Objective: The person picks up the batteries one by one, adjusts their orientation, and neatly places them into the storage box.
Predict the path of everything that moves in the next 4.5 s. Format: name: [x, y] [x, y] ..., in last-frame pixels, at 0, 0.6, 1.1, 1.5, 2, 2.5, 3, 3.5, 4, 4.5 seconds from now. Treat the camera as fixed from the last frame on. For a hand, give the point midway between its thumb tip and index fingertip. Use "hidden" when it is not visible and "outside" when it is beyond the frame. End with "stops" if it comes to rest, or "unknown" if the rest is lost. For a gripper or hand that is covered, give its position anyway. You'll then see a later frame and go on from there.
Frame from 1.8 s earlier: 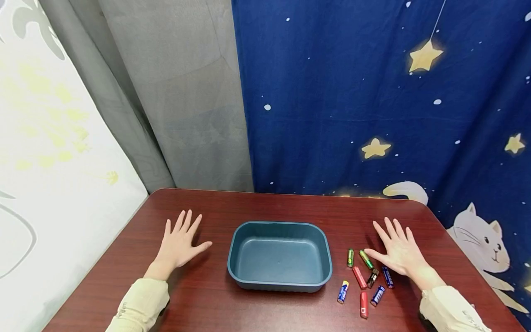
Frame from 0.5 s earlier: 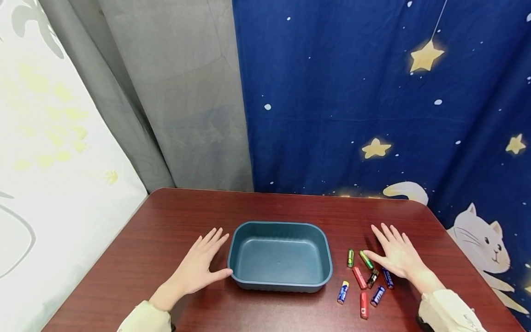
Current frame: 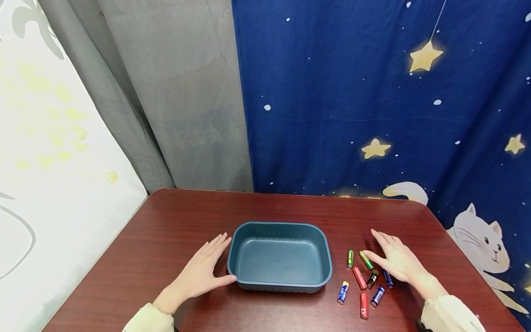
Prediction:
blue and yellow battery: [343, 293] [343, 293] [343, 293] [343, 293] [343, 292] [344, 278] [332, 256] [297, 240] [276, 238] [259, 246]
right hand: [365, 243] [356, 261] [344, 288] [337, 295] [338, 298] [338, 283] [326, 260] [291, 245] [270, 241] [253, 249]

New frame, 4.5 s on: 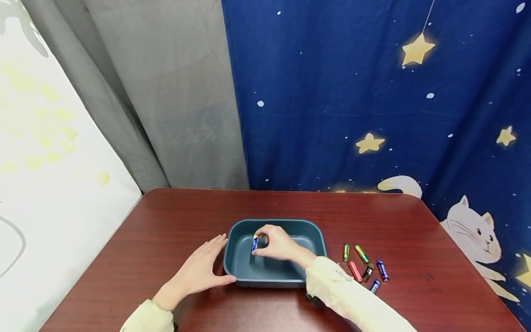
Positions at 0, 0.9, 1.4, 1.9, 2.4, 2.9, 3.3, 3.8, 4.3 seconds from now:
blue and yellow battery: [255, 243] [237, 250] [237, 254] stops
right hand: [249, 247] [231, 252] [230, 255] [232, 254] [241, 250] [265, 244] [293, 243] [326, 250] [352, 274]

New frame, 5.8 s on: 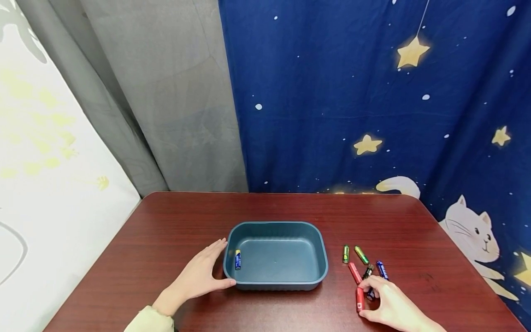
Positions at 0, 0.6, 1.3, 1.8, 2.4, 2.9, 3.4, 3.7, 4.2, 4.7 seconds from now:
red battery: [360, 301] [350, 266] [300, 236] [275, 240] [255, 248] [247, 255] [242, 258] stops
right hand: [354, 304] [344, 270] [295, 239] [269, 243] [249, 250] [241, 259] [236, 261] [235, 259] [246, 254] [266, 245]

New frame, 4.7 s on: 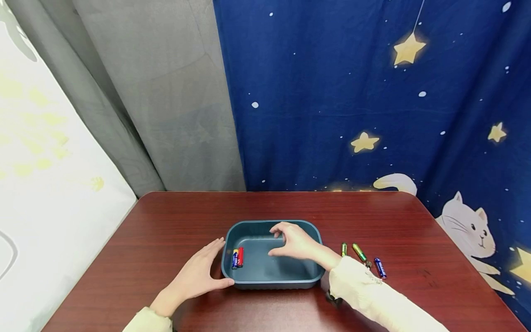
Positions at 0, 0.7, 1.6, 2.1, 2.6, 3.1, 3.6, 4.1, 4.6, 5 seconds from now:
dark blue battery with white lettering: [372, 287] [372, 287] [372, 287] [372, 287] [372, 286] [372, 283] [351, 256] [320, 240] [298, 239] [282, 240]
right hand: [264, 244] [316, 246] [368, 274] [369, 287] [367, 291] [367, 288] [346, 261] [315, 244] [294, 243] [276, 242]

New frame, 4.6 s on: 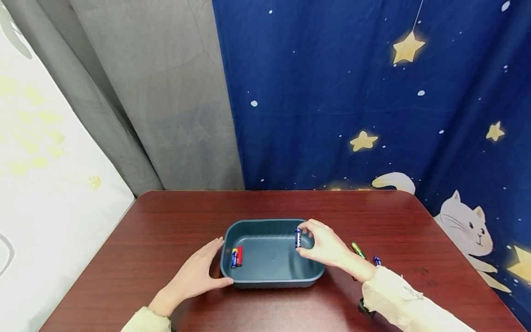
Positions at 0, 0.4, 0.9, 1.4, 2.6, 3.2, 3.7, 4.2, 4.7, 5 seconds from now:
dark blue battery with white lettering: [298, 238] [281, 239] [263, 243] [249, 250] [245, 256] stops
right hand: [293, 242] [276, 242] [258, 246] [244, 253] [243, 248] [262, 247] [300, 243] [343, 245] [372, 249] [380, 261]

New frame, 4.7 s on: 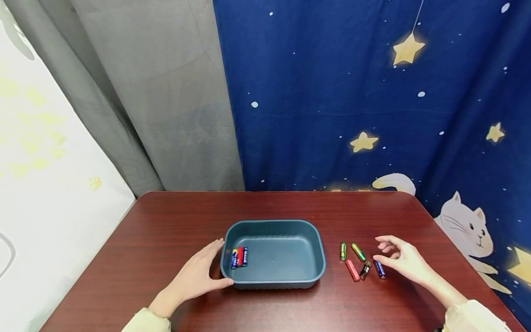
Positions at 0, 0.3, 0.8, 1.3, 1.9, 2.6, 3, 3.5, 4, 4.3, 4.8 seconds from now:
dark blue battery: [380, 269] [380, 269] [380, 269] [380, 269] [379, 266] [357, 242] [336, 236] [311, 231] [288, 232] [277, 234] [263, 248]
right hand: [372, 250] [380, 262] [376, 270] [376, 273] [375, 270] [352, 247] [331, 240] [306, 235] [284, 235] [272, 237] [257, 250]

